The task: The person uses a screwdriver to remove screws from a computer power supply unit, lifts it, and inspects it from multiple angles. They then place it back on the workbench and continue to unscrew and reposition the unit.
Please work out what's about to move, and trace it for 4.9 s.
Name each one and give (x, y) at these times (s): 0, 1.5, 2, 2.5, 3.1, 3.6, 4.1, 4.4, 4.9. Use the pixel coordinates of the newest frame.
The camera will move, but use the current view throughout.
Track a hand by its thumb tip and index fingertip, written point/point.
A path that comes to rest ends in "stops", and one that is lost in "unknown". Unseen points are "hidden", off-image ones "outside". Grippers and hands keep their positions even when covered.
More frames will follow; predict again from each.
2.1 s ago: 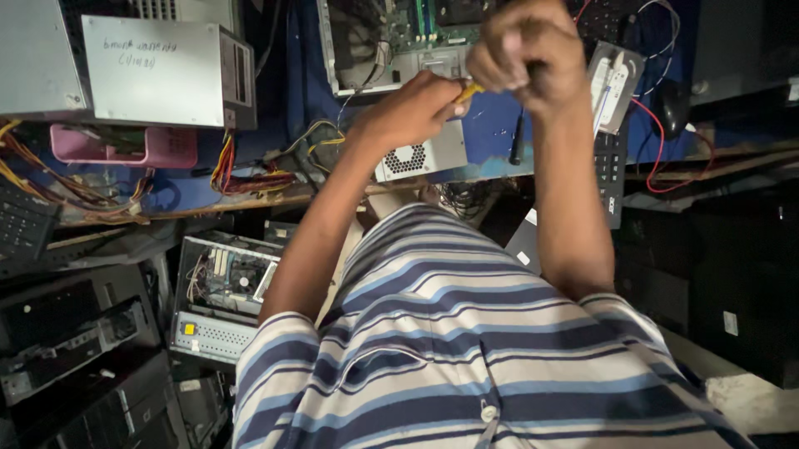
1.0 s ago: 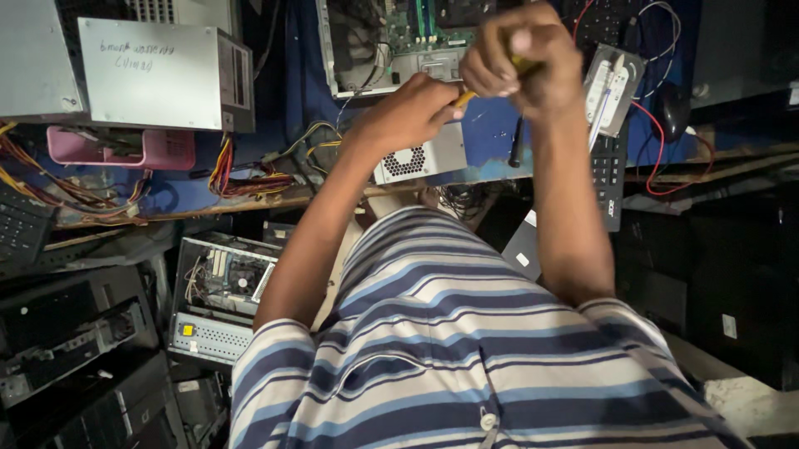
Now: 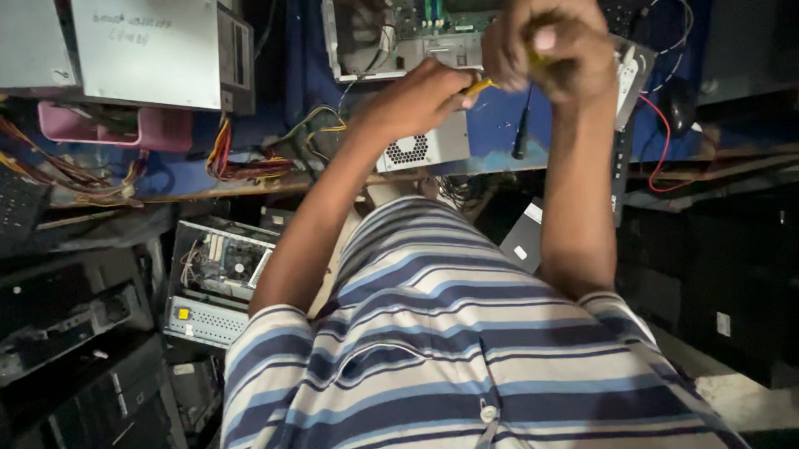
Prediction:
yellow screwdriver: (509, 70) (498, 57) (497, 76) (495, 68) (493, 62) (494, 76) (489, 77) (487, 66) (489, 66)
left hand: (468, 101)/(468, 101) (455, 94)/(463, 91) (470, 102)/(472, 102) (459, 94)/(461, 92) (459, 94)/(463, 96) (464, 102)/(468, 99) (468, 96)/(468, 91) stops
right hand: (546, 35)/(533, 66) (523, 23)/(502, 49) (549, 32)/(520, 51) (533, 9)/(514, 35) (518, 20)/(508, 51) (556, 9)/(506, 42) (560, 26)/(521, 46) (521, 13)/(522, 52) (524, 30)/(528, 58)

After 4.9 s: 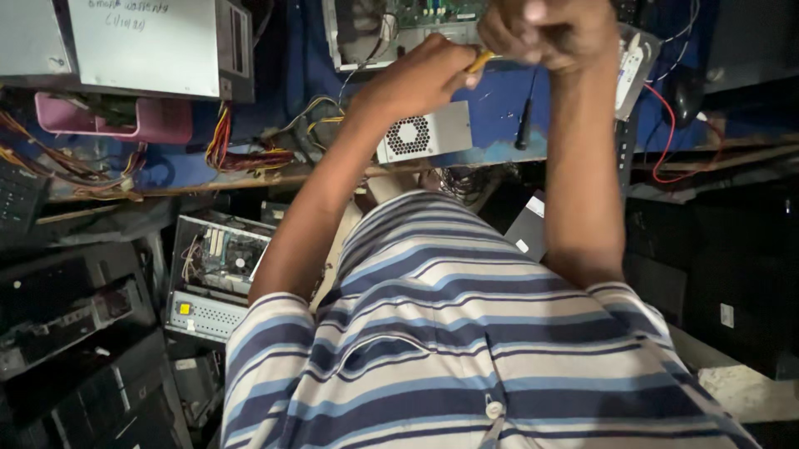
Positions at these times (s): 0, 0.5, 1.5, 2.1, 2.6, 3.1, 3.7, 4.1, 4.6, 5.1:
yellow screwdriver: (496, 51) (504, 47) (510, 51) (503, 60) (495, 47) (490, 54) (494, 44) (480, 55) (500, 60) (506, 64)
left hand: (469, 76)/(471, 75) (460, 82)/(466, 80) (461, 87)/(463, 85) (385, 88)/(372, 77) (405, 125)/(402, 115) stops
right hand: (534, 11)/(537, 42) (555, 19)/(523, 67) (547, 42)/(527, 59) outside/(538, 31) outside/(511, 14) outside/(514, 33) outside/(535, 22) (538, 52)/(534, 32) (538, 51)/(545, 32) (545, 66)/(561, 38)

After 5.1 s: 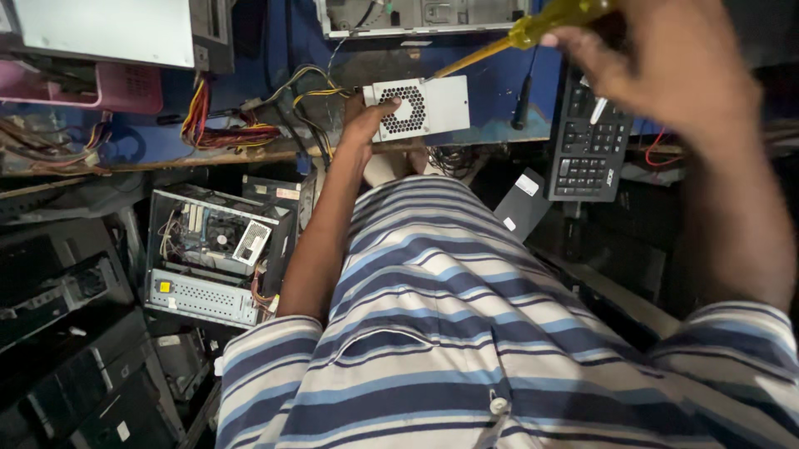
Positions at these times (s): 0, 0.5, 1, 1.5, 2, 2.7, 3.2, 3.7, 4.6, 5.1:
yellow screwdriver: (519, 36) (603, 67) (584, 131) (574, 126) (521, 107) (536, 120) (527, 126) (521, 126) (515, 127) (518, 142)
left hand: (398, 107)/(395, 94) (405, 110)/(402, 98) (406, 109)/(401, 96) (405, 109)/(402, 96) (404, 107)/(400, 96) (383, 119)/(371, 105) (495, 139)/(492, 130) (482, 135)/(486, 129) (485, 145)/(490, 127) (431, 118)/(429, 99)
right hand: (564, 38)/(582, 7) (745, 39)/(709, 13) (740, 125)/(672, 129) (717, 111)/(650, 118) (579, 100)/(543, 135) (612, 105)/(555, 109) (586, 116)/(549, 163) (575, 142)/(555, 160) (571, 114)/(536, 130) (589, 123)/(545, 142)

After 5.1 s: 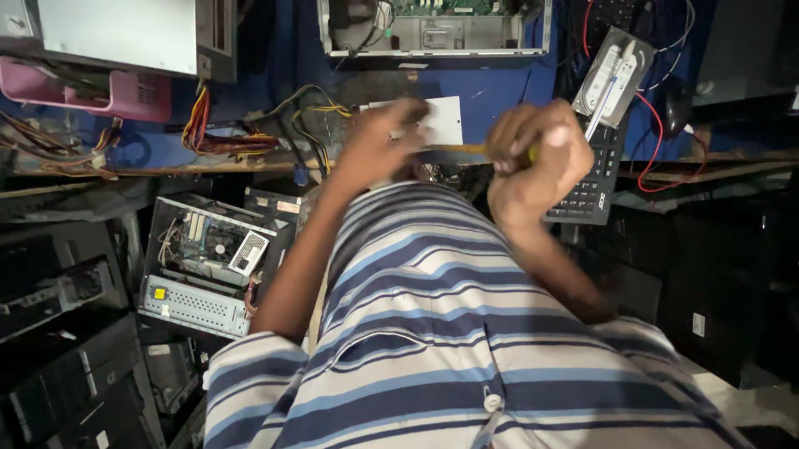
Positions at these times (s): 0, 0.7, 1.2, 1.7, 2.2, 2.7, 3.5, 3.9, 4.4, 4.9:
yellow screwdriver: (499, 151) (503, 153) (505, 159) (510, 166) (526, 160) (526, 160) (505, 153) (509, 161) (521, 156) (529, 150)
left hand: (423, 132)/(422, 114) (402, 137)/(400, 119) (402, 137)/(402, 123) (403, 136)/(403, 122) (404, 137)/(404, 126) (403, 138)/(403, 128) (403, 139)/(401, 122) (403, 137)/(400, 121) (409, 128)/(410, 119) (406, 128)/(406, 120)
right hand: (564, 134)/(525, 152) (536, 189)/(537, 167) (555, 171)/(552, 155) (575, 177)/(575, 165) (585, 168)/(571, 139) (590, 171)/(577, 139) (556, 149)/(538, 131) (583, 162)/(541, 140) (583, 163)/(561, 130) (594, 161)/(557, 119)

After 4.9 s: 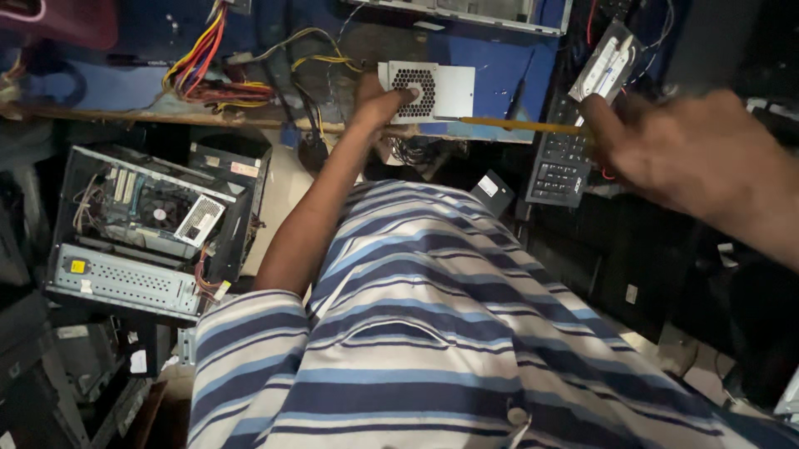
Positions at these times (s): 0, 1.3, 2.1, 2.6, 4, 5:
yellow screwdriver: (569, 130) (555, 119) (542, 130) (544, 124) (569, 77) (534, 86)
left hand: (414, 94)/(413, 85) (413, 94)/(414, 83) (413, 95)/(411, 80) (413, 92)/(412, 83) (353, 106)/(351, 95) (378, 87)/(379, 73)
right hand: (638, 147)/(604, 101) (603, 116)/(604, 88) (615, 124)/(569, 101) (623, 124)/(585, 100) (562, 95)/(596, 82) (444, 128)/(451, 62)

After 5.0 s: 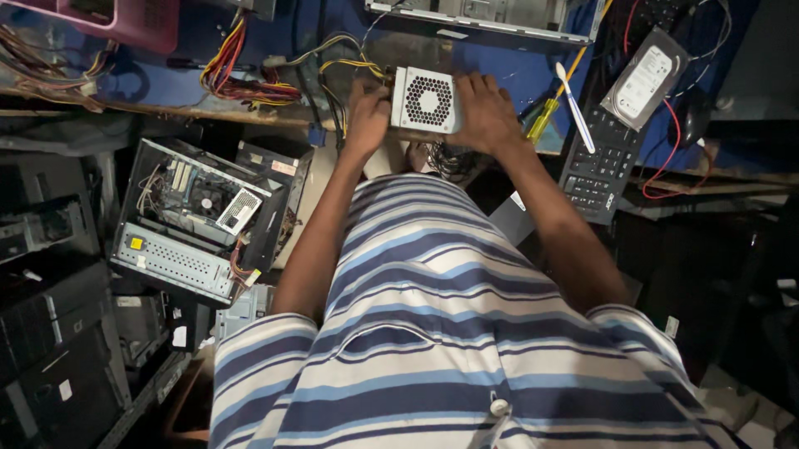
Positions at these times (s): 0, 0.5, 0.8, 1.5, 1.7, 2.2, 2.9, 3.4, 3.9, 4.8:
small silver power supply unit: (434, 101) (433, 105) (435, 101) (430, 104) (430, 102) (420, 137) (452, 215) (461, 223) (462, 217) (459, 212)
left hand: (388, 102)/(389, 88) (398, 99)/(395, 97) (394, 99)/(388, 90) (393, 100)/(387, 96) (384, 105)/(372, 101) (378, 129)/(399, 115) (353, 188)/(421, 157) (361, 191)/(423, 159) (362, 199)/(424, 163) (369, 210)/(426, 169)
right hand: (450, 144)/(459, 79) (450, 147)/(462, 89) (447, 144)/(462, 82) (438, 145)/(452, 72) (435, 141)/(453, 70) (427, 175)/(450, 104) (478, 239)/(480, 232) (485, 262)/(485, 251) (495, 268)/(492, 257) (470, 256)/(491, 223)

